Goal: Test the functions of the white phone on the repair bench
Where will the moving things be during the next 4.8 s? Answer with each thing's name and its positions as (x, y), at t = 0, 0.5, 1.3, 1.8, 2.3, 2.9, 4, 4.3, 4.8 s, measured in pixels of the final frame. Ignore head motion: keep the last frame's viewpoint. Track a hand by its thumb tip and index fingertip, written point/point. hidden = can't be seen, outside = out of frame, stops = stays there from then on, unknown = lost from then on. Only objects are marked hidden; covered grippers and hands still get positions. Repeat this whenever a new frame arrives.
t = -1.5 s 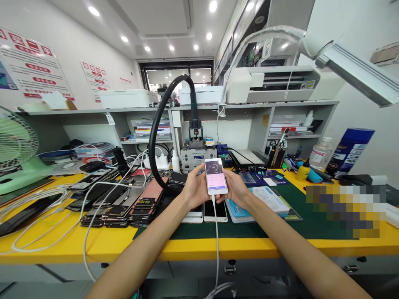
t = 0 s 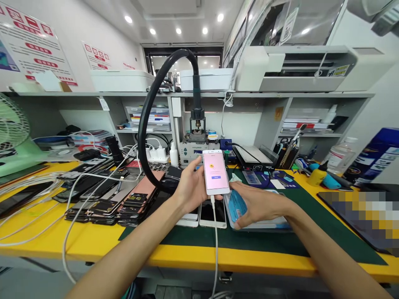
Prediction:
white smartphone with charging cable: (216, 172) (222, 178) (226, 181) (228, 180) (230, 184) (231, 181) (227, 183) stops
left hand: (202, 158)/(220, 162) (207, 161)/(226, 166) (216, 167)/(227, 166) (212, 164)/(232, 169) (214, 166)/(234, 175) (216, 166)/(234, 172) (217, 167)/(229, 171) (217, 166)/(231, 170) (217, 168)/(231, 176)
right hand: (241, 229)/(221, 183) (228, 183)/(225, 170) (230, 175)/(226, 173) (233, 170)/(223, 175) (229, 174)/(224, 179) (232, 169)/(223, 175) (234, 167)/(219, 173) (238, 166)/(221, 169) (238, 168)/(220, 170)

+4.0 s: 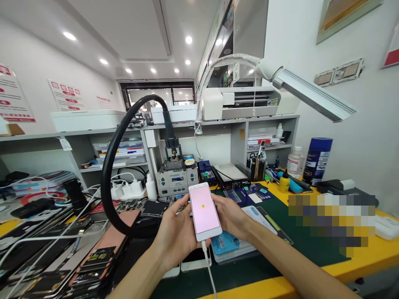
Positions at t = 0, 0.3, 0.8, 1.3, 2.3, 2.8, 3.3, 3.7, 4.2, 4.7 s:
right hand: (209, 193)/(197, 201) (212, 191)/(198, 196) (212, 193)/(197, 198) (211, 201)/(199, 198) (203, 202)/(201, 205) (210, 193)/(200, 199) (274, 166)/(270, 169) (273, 174)/(275, 174) (261, 179)/(266, 178) (264, 178)/(268, 175)

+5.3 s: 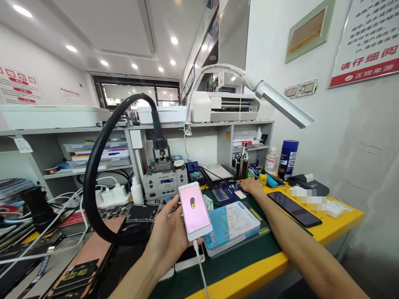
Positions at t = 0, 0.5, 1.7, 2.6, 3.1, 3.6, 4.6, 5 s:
thin metal tweezers: hidden hidden (243, 163) (212, 175) (212, 174) (215, 176) (205, 196) (205, 197)
left hand: (183, 196)/(196, 196) (184, 198)/(196, 197) (181, 197)/(199, 200) (183, 199)/(201, 204) (184, 198)/(202, 204) (183, 198)/(201, 203) (184, 199)/(201, 206) (184, 199)/(201, 207)

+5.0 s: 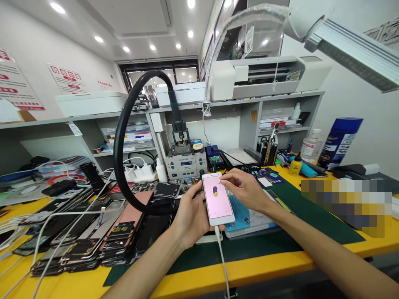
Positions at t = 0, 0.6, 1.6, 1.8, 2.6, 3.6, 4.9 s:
thin metal tweezers: (224, 181) (223, 187) (224, 190) (224, 185) (221, 189) (221, 194) (233, 158)
left hand: (202, 181)/(219, 191) (202, 182)/(220, 190) (203, 182)/(221, 188) (212, 190)/(220, 189) (219, 200)/(217, 190) (219, 210)/(219, 192) (211, 188)/(218, 188)
right hand: (222, 182)/(219, 181) (221, 188)/(219, 191) (221, 192)/(220, 195) (224, 185)/(222, 188) (220, 190)/(218, 193) (220, 196)/(219, 199) (241, 161)/(241, 164)

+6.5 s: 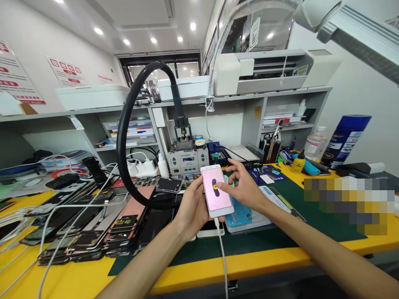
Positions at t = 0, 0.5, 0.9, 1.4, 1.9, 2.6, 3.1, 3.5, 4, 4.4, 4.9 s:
right hand: (219, 183)/(228, 160) (223, 184)/(229, 160) (231, 175)/(231, 162) (232, 206)/(227, 207) (235, 205)/(233, 208) (232, 189)/(223, 182) (229, 192)/(218, 183) (234, 184)/(225, 174) (225, 196)/(214, 187) (228, 193)/(218, 181) (226, 199)/(217, 192)

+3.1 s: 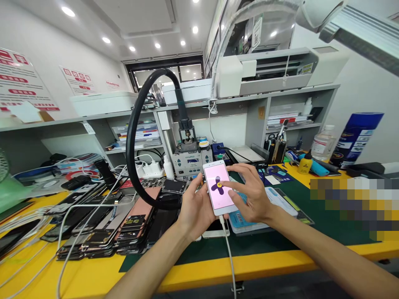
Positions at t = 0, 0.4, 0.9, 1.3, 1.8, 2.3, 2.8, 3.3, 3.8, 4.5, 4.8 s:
left hand: (203, 174)/(223, 174) (202, 174)/(222, 174) (204, 175)/(225, 176) (205, 175)/(226, 176) (204, 176)/(225, 176) (205, 176)/(226, 176) (203, 175)/(224, 177) (201, 174)/(223, 176) (205, 174)/(227, 175) (208, 177)/(227, 174) (211, 179)/(230, 176)
right hand: (233, 192)/(222, 184) (238, 185)/(229, 175) (229, 197)/(219, 188) (232, 194)/(222, 182) (231, 200)/(222, 193) (235, 202)/(229, 201) (237, 196)/(233, 198) (245, 185)/(237, 188) (246, 175)/(238, 164) (235, 192)/(223, 183) (232, 192)/(220, 181)

